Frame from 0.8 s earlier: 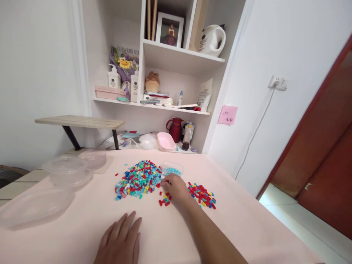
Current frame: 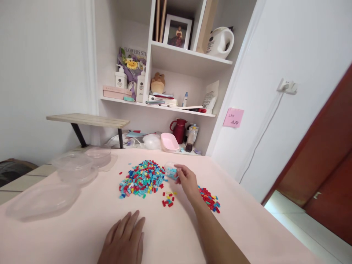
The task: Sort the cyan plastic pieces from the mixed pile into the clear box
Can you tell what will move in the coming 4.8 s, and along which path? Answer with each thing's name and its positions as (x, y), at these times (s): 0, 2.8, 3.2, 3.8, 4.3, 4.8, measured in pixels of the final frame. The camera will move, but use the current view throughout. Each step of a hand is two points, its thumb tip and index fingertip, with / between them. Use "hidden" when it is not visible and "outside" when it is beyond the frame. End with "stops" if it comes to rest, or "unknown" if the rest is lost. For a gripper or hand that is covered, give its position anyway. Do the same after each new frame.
right hand: (177, 170)/(174, 167) (166, 183)/(160, 181) (165, 183)/(159, 178) (162, 186)/(153, 183) (162, 188)/(155, 185) (163, 191)/(154, 187)

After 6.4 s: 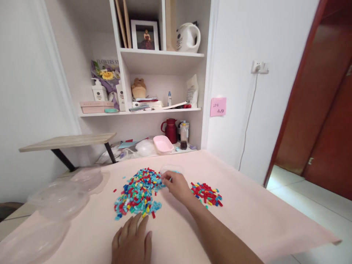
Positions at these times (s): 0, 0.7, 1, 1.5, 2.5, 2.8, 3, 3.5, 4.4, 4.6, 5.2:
right hand: (166, 181)/(162, 181) (164, 188)/(159, 189) (165, 210)/(154, 200) (165, 201)/(158, 202) (177, 166)/(174, 160) (165, 182)/(159, 181) (163, 191)/(156, 183) (164, 188)/(154, 186) (175, 179)/(171, 182) (171, 181)/(169, 184) (169, 181)/(163, 174)

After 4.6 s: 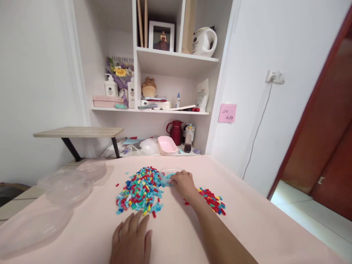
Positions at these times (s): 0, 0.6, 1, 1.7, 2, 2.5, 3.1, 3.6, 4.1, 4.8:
left hand: (144, 233)/(148, 218) (144, 233)/(149, 218) (144, 233)/(148, 218) (144, 234)/(148, 218) (144, 234)/(148, 219) (144, 234)/(149, 219) (143, 233)/(147, 217) (142, 232)/(146, 222) (145, 233)/(150, 225) (145, 231)/(149, 224)
right hand: (173, 182)/(170, 185) (171, 182)/(166, 174) (167, 194)/(161, 192) (167, 197)/(160, 197) (169, 196)/(162, 197) (171, 182)/(168, 184) (168, 202)/(163, 203) (176, 171)/(174, 171) (166, 190)/(161, 192) (164, 195)/(158, 194)

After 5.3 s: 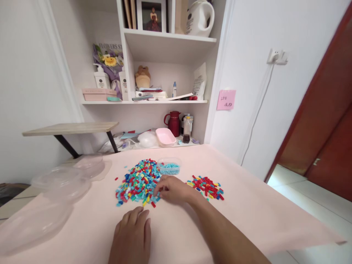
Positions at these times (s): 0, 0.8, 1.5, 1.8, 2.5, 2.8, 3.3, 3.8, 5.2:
right hand: (162, 195)/(154, 197) (164, 190)/(160, 187) (166, 188)/(163, 185) (167, 181)/(162, 181) (169, 176)/(165, 177) (167, 187)/(162, 189) (178, 159)/(176, 160) (164, 185)/(158, 186) (174, 163)/(171, 163)

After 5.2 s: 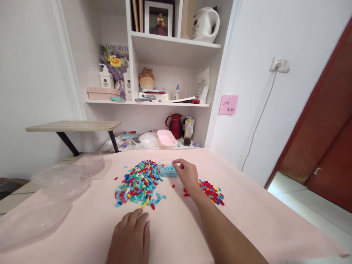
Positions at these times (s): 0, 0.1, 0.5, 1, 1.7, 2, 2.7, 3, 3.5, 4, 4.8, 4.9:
right hand: (174, 165)/(172, 165) (177, 164)/(175, 163) (176, 163)/(174, 163) (162, 191)/(159, 189) (168, 191)/(161, 191) (169, 192)/(161, 191) (168, 194)/(165, 191) (172, 169)/(171, 168) (177, 163)/(173, 161) (166, 174)/(160, 174) (164, 186)/(160, 185) (164, 195)/(161, 190)

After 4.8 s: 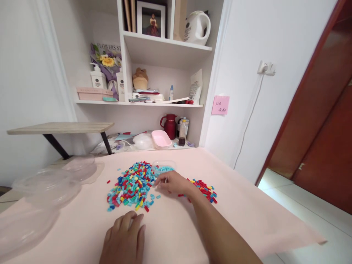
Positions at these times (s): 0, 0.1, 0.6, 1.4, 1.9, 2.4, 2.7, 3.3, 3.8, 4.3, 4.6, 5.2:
cyan plastic piece: (158, 197) (158, 197) (155, 184) hidden hidden hidden hidden hidden hidden hidden hidden hidden
cyan plastic piece: (152, 197) (152, 197) (152, 197) (152, 197) (152, 197) (153, 197) (154, 196) (154, 187) hidden hidden hidden hidden
right hand: (159, 188)/(155, 187) (159, 196)/(155, 192) (159, 190)/(157, 189) (170, 161)/(169, 164) (157, 195)/(151, 192) (156, 200)/(151, 196) (157, 199)/(153, 196) (157, 191)/(155, 190) (171, 161)/(170, 161) (155, 188)/(152, 189) (154, 195)/(148, 194) (152, 198)/(149, 197)

